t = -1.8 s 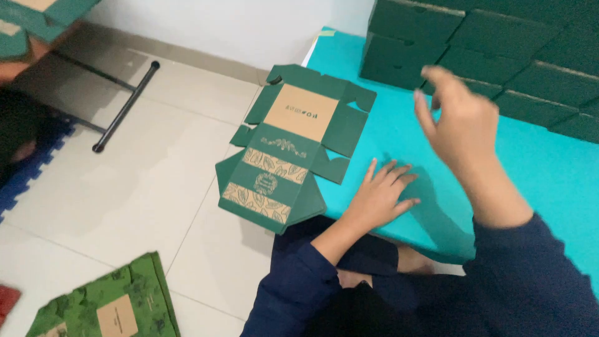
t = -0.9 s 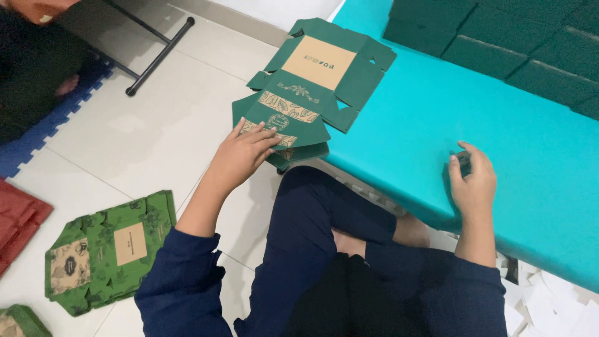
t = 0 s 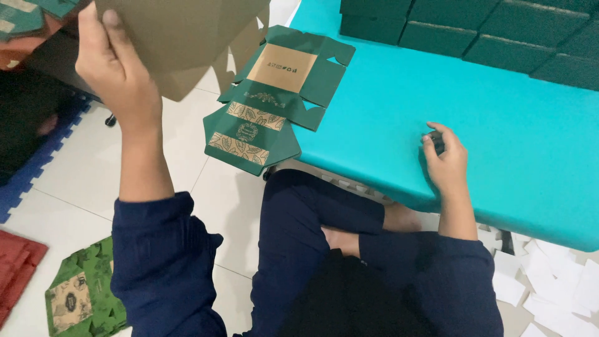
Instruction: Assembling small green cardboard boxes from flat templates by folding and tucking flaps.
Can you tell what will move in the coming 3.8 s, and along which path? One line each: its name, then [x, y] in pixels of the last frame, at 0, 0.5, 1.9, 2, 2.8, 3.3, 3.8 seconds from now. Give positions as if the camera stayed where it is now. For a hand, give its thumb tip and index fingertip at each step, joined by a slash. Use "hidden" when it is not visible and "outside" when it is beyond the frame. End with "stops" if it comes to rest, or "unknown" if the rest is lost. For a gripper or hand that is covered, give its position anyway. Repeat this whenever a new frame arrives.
green and brown cardboard box template: [195, 37] [372, 95] [469, 130] [467, 126] [452, 125] [447, 131] [442, 133]
left hand: [113, 18]/outside [236, 45]/[250, 34] [419, 172]/[420, 161] [424, 162]/[436, 150] [406, 204]/[429, 170] [403, 207]/[428, 174] [400, 215]/[425, 174]
right hand: [426, 140]/[430, 125] [464, 123]/[526, 91] [435, 216]/[446, 199] [429, 205]/[446, 182] [421, 203]/[440, 176] [418, 206]/[437, 178] [418, 209]/[439, 180]

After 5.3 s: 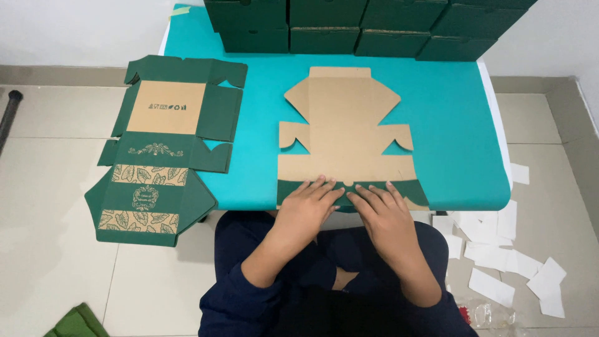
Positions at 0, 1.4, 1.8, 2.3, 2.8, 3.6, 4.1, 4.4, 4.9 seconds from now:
green and brown cardboard box template: [345, 138] [351, 124] [353, 126] [361, 129] [370, 134] [355, 140] [351, 140] stops
left hand: [338, 205]/[343, 189] [351, 212]/[344, 153] [354, 184]/[332, 143] [315, 163]/[293, 137] [304, 164]/[289, 138] [338, 221]/[336, 174] stops
right hand: [356, 208]/[346, 193] [339, 184]/[347, 155] [360, 180]/[371, 154] [364, 181]/[377, 153] [364, 189]/[374, 166] [334, 200]/[340, 176] [336, 204]/[340, 177] [375, 201]/[372, 185] [418, 124]/[424, 117]

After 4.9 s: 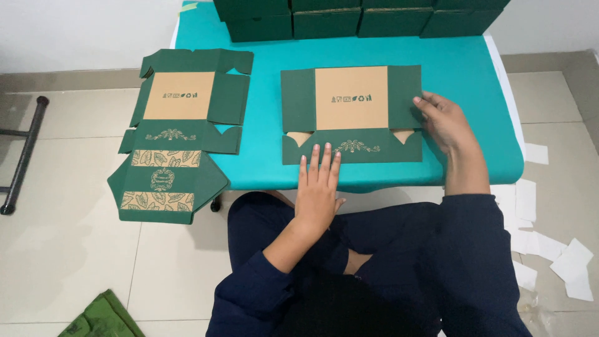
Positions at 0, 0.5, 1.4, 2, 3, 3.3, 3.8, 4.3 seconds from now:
green and brown cardboard box template: [352, 116] [429, 47] [378, 101] [368, 98] [372, 108] [370, 113] [373, 107] [372, 104]
left hand: [343, 200]/[338, 152] [344, 198]/[337, 151] [307, 151]/[309, 131] [288, 139]/[280, 133] [322, 166]/[299, 142] [311, 162]/[300, 144] [305, 169]/[300, 145] [311, 164]/[314, 137]
right hand: [417, 99]/[425, 93] [501, 61]/[508, 56] [325, 163]/[343, 137] [313, 159]/[307, 139] [344, 181]/[349, 154] [357, 164]/[352, 154] [350, 151]/[348, 146] [323, 138]/[335, 125]

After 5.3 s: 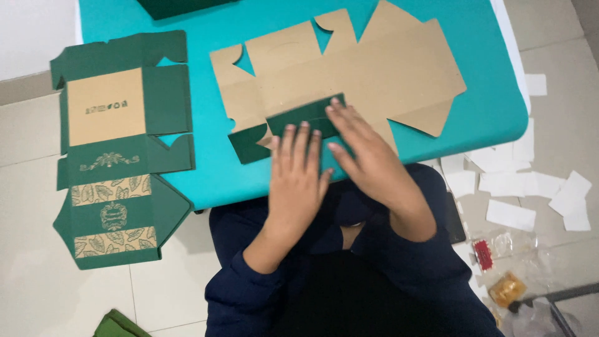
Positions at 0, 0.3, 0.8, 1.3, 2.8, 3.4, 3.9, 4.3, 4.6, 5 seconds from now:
green and brown cardboard box template: [341, 82] [330, 86] [332, 92] [332, 91] [330, 87] [334, 89] [356, 113] [342, 106] [329, 99] [331, 96]
left hand: [333, 170]/[318, 133] [349, 172]/[326, 133] [352, 173]/[325, 140] [354, 182]/[347, 133] [351, 188]/[347, 132] [349, 184]/[341, 133] [358, 176]/[325, 143] [304, 178]/[307, 168] [317, 199]/[325, 194] [318, 195]/[320, 194]
right hand: [333, 147]/[328, 109] [363, 171]/[369, 127] [355, 126]/[359, 97] [338, 164]/[346, 133] [407, 130]/[403, 125] [447, 115]/[450, 87] [389, 216]/[385, 211] [322, 205]/[320, 201] [331, 195]/[328, 190] [338, 197]/[328, 191]

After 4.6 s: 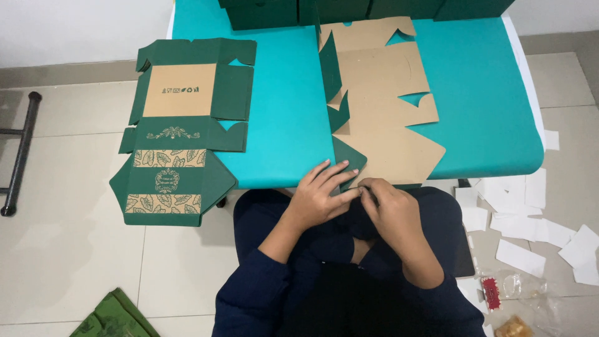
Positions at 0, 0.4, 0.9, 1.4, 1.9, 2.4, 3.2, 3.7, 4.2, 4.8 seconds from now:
green and brown cardboard box template: [379, 106] [380, 104] [383, 109] [412, 110] [403, 117] stops
left hand: [351, 193]/[361, 187] [354, 188]/[355, 188] [354, 189]/[354, 185] [307, 139]/[311, 124] [310, 135]/[299, 139] [315, 146]/[303, 151] [316, 146]/[310, 148] stops
right hand: [365, 190]/[363, 185] [369, 195]/[363, 187] [415, 179]/[410, 178] [377, 191]/[371, 181] [338, 147]/[343, 119] [329, 138]/[338, 109] [336, 168]/[348, 147] [394, 173]/[401, 148] [379, 145]/[405, 117] [363, 163]/[375, 144]

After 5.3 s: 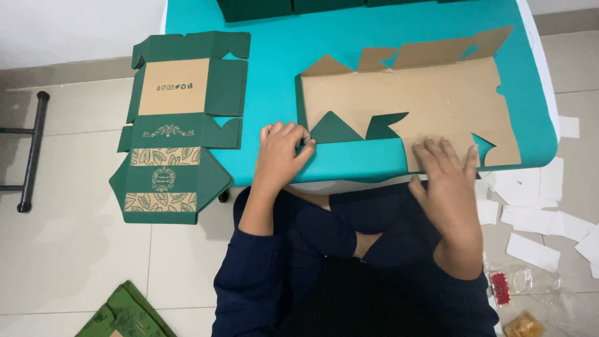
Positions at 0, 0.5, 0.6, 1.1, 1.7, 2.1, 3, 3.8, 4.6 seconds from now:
green and brown cardboard box template: [404, 102] [398, 93] [397, 92] [398, 90] [399, 89] [396, 88] [396, 90] [395, 92] [375, 91]
left hand: [312, 143]/[305, 145] [309, 141]/[303, 144] [310, 141]/[304, 143] [312, 142]/[303, 146] [312, 143]/[304, 145] [308, 141]/[301, 144] [310, 142]/[302, 145] [310, 142]/[303, 147] [299, 136]/[292, 136]
right hand: [414, 178]/[416, 147] [422, 120]/[458, 83] [420, 120]/[457, 86] [415, 122]/[447, 109] [395, 144]/[404, 125] [482, 144]/[515, 122] [490, 94]/[556, 66] [508, 116]/[532, 83] [449, 107]/[442, 100]

